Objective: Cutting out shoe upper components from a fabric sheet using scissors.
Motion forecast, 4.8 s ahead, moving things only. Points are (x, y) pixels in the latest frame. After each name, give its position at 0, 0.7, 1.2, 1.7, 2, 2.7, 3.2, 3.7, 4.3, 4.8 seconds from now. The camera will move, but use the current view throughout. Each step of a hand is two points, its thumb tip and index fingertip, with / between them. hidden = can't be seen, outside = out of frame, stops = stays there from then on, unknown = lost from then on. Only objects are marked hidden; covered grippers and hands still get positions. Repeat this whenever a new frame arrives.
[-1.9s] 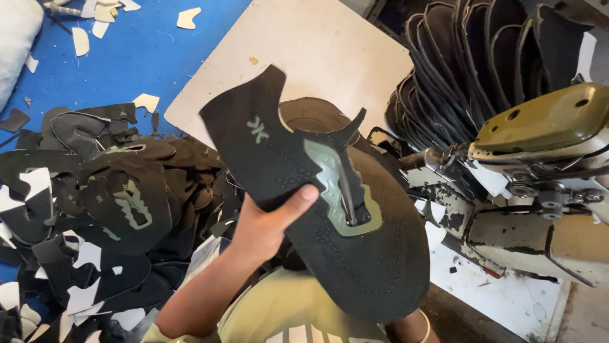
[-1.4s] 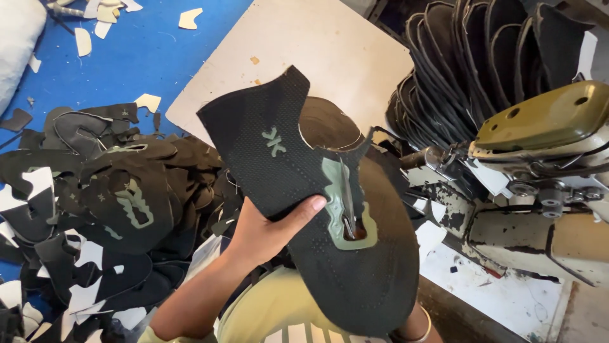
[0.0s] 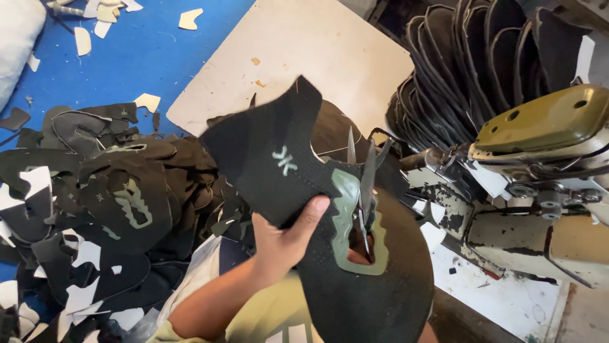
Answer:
metal scissors: (363, 205) (354, 206) (344, 207) (326, 240) (353, 229) (339, 217) (340, 219) (317, 244) (364, 195) (349, 186)
black shoe upper with green trim: (338, 219) (332, 235) (316, 241) (115, 204) (125, 177) stops
white thread: hidden hidden hidden (290, 168) (290, 168) (290, 168) (254, 176) hidden hidden hidden
black fabric offcut strip: hidden hidden hidden hidden (298, 190) (298, 190) (298, 190) (298, 190) (315, 201) (321, 205)
left hand: (322, 200)/(321, 194) (311, 207)/(308, 197) (297, 203)/(295, 192) (72, 182)/(49, 165) (111, 187)/(86, 181) (109, 197)/(109, 198) (144, 169)/(121, 160) (109, 197)/(78, 190) (298, 208)/(303, 189) (309, 224)/(301, 190)

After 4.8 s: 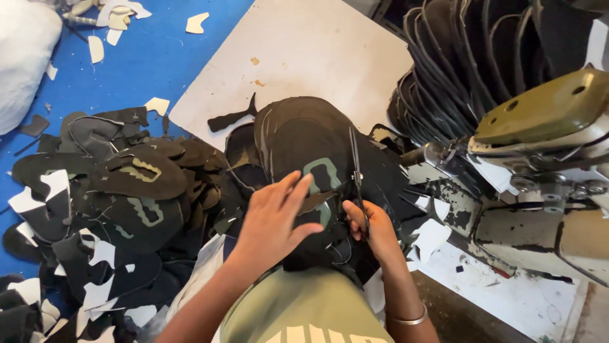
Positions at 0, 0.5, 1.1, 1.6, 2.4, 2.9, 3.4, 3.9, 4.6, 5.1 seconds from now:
metal scissors: (358, 183) (367, 183) (349, 218) (320, 275) (351, 233) (353, 221) (355, 210) (347, 219) (347, 234) (343, 237)
black shoe upper with green trim and white smudges: (325, 183) (325, 183) (334, 187) (290, 166) (288, 148) (304, 154) (303, 160) (302, 161) (318, 169) (320, 180)
left hand: (312, 221)/(304, 186) (257, 263)/(259, 214) (308, 213)/(275, 180) (261, 187)/(266, 169) (308, 208)/(304, 187) (317, 214)/(315, 192) (320, 216)/(320, 197) (302, 201)/(297, 179) (293, 196)/(297, 183) (291, 185)/(289, 150)

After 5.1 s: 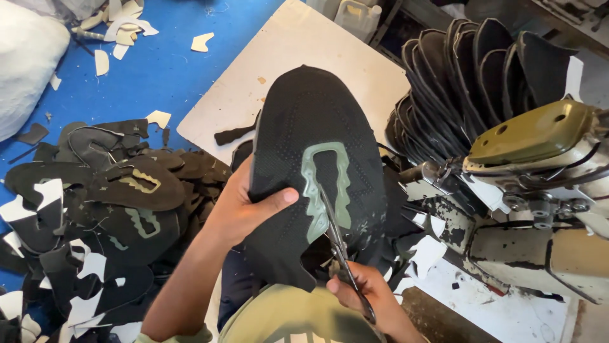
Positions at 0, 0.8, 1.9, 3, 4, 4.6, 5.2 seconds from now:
metal scissors: (338, 246) (342, 250) (345, 250) (350, 242) (352, 244) (359, 230) (363, 194)
black shoe upper with green trim and white smudges: (324, 186) (330, 199) (333, 207) (336, 215) (340, 217) (351, 216) (356, 205)
left hand: (293, 192)/(291, 159) (302, 204)/(305, 175) (309, 197)/(308, 163) (314, 204)/(306, 176) (316, 206)/(315, 176) (312, 195)/(310, 164) (328, 224)/(330, 187)
right hand: (332, 284)/(343, 293) (334, 287)/(342, 290) (337, 286)/(344, 290) (341, 286)/(328, 270) (345, 279)/(338, 274) (373, 273)/(347, 230) (353, 302)/(345, 270)

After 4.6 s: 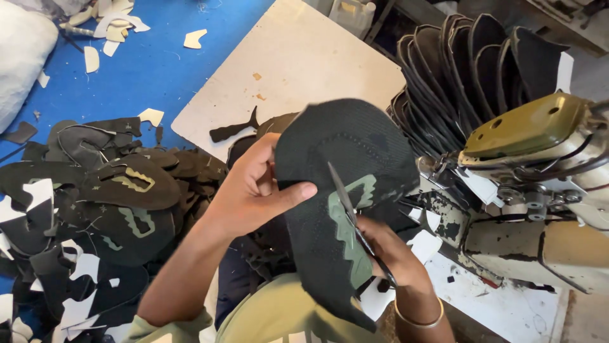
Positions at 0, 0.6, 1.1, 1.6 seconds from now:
metal scissors: (355, 224) (359, 188) (349, 200) (329, 215)
black shoe upper with green trim and white smudges: (347, 210) (352, 199) (349, 204) (338, 200)
left hand: (307, 190)/(306, 158) (324, 218)/(325, 181) (309, 222)/(310, 171) (293, 206)/(293, 170)
right hand: (370, 266)/(343, 224) (349, 295)/(341, 264) (339, 307)/(338, 293) (336, 269)/(333, 252)

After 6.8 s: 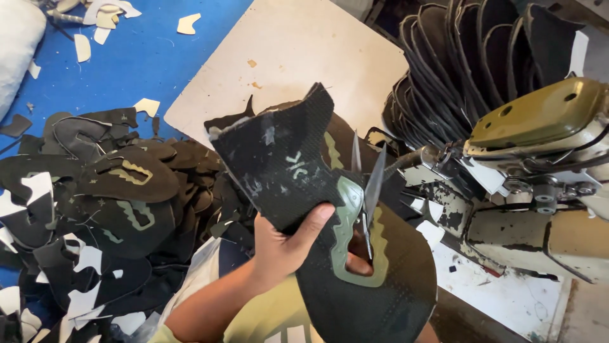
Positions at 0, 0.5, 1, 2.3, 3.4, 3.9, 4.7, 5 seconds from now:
metal scissors: hidden hidden (349, 205) (371, 222) (346, 227) (347, 246) (350, 207) (348, 202)
black shoe upper with green trim and white smudges: (338, 224) (330, 233) (327, 235) (132, 178) stops
black shoe upper with green trim and white edging: hidden hidden hidden (321, 177) (322, 160) (300, 138) (300, 158) (304, 157)
left hand: (328, 207)/(326, 196) (307, 201)/(309, 190) (304, 202)/(307, 186) (256, 188)/(221, 163) (293, 181)/(295, 160) (304, 191)/(296, 161) (319, 212)/(315, 193) (321, 212)/(317, 194)

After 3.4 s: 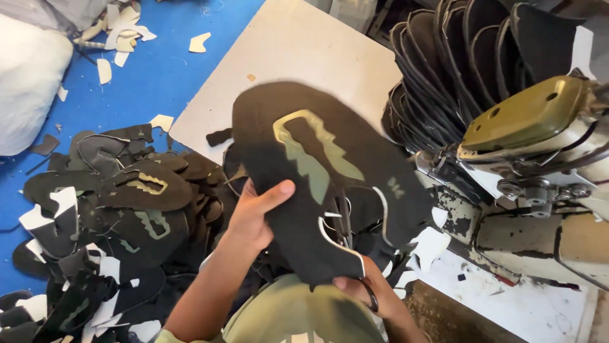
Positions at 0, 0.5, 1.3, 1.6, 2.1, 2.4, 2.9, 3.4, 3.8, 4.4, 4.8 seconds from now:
metal scissors: (346, 229) (348, 248) (349, 208) (352, 205) (348, 207) (346, 204) (344, 200) (355, 216) (335, 211) (334, 209) (352, 227)
black shoe upper with green trim and white edging: (316, 162) (290, 141) (292, 160) (296, 159) (297, 156) (306, 159) (293, 149) (312, 165) (283, 148) (285, 153) (314, 171)
left hand: (286, 182)/(290, 163) (294, 190)/(286, 162) (310, 211)/(306, 193) (312, 211)/(309, 194) (299, 199)/(299, 183) (307, 204)/(305, 187) (301, 196)/(300, 184) (308, 204)/(306, 188) (291, 193)/(292, 180) (292, 200)/(292, 183) (304, 211)/(305, 195)
right hand: (337, 277)/(328, 265) (337, 286)/(334, 270) (333, 273)/(329, 239) (346, 280)/(343, 255) (352, 301)/(345, 285) unknown

